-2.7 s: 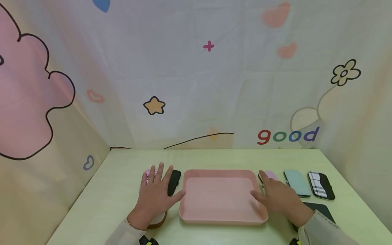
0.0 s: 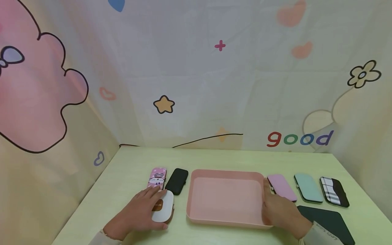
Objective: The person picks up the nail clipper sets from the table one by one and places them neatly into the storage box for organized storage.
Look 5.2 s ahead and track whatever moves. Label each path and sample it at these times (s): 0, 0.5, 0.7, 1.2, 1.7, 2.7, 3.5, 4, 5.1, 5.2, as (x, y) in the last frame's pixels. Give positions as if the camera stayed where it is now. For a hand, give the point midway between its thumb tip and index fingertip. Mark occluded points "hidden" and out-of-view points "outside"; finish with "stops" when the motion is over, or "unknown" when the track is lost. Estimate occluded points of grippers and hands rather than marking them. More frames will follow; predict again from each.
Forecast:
white and brown square case: (159, 206) (159, 206) (159, 206) (159, 208) (162, 207) (172, 198) (186, 189) (197, 188) (207, 187) (207, 187)
left hand: (171, 201) (168, 203) (169, 204) (170, 205) (173, 205) (182, 196) (195, 188) (205, 186) (215, 185) (215, 185)

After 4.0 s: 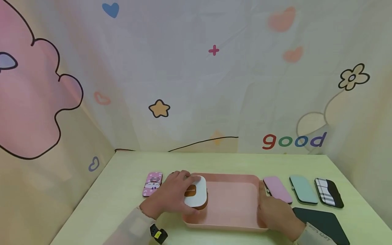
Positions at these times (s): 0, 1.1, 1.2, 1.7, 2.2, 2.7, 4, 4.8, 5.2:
white and brown square case: (192, 192) (203, 190) stops
left hand: (201, 190) (211, 188) (211, 188) (212, 191) (212, 192) (209, 191) (209, 189) (199, 191) (193, 190)

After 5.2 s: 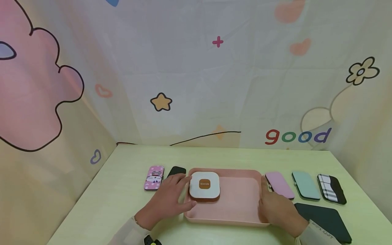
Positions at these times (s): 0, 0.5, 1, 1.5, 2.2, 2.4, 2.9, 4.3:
left hand: (195, 184) (191, 184) (187, 181) (180, 176) (181, 178) (183, 179) (186, 179) (185, 177)

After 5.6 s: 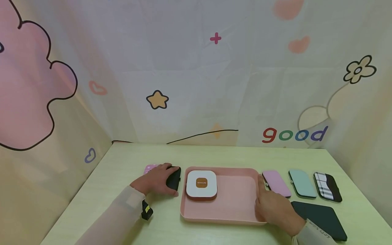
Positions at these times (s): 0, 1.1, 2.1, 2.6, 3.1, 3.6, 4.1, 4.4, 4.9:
small black clipper case: (172, 178) (171, 178) (180, 175) (190, 175) (204, 176) (216, 177) (228, 178) (233, 180) (241, 185)
left hand: (181, 176) (180, 176) (189, 173) (198, 173) (211, 174) (222, 175) (233, 176) (238, 178) (244, 183)

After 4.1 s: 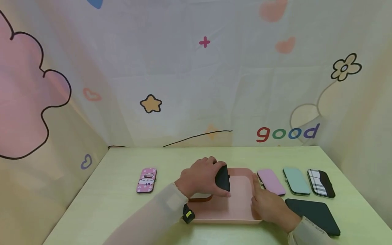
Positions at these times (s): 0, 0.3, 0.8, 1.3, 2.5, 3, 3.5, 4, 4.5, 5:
small black clipper case: (222, 178) (227, 180) (236, 184) (242, 186) (246, 188) stops
left hand: (227, 176) (232, 178) (239, 183) (245, 185) (249, 187) (248, 187) (243, 191) (244, 191) (245, 190) (241, 183)

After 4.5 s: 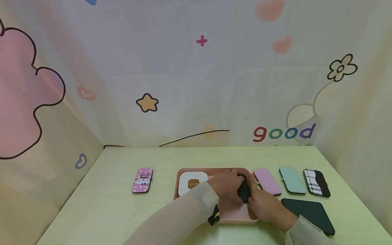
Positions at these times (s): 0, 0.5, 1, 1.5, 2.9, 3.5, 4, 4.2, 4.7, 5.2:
left hand: (241, 190) (238, 183) (223, 174) (206, 170) (165, 171) (157, 175) (156, 176) (155, 176) (154, 177) (159, 177)

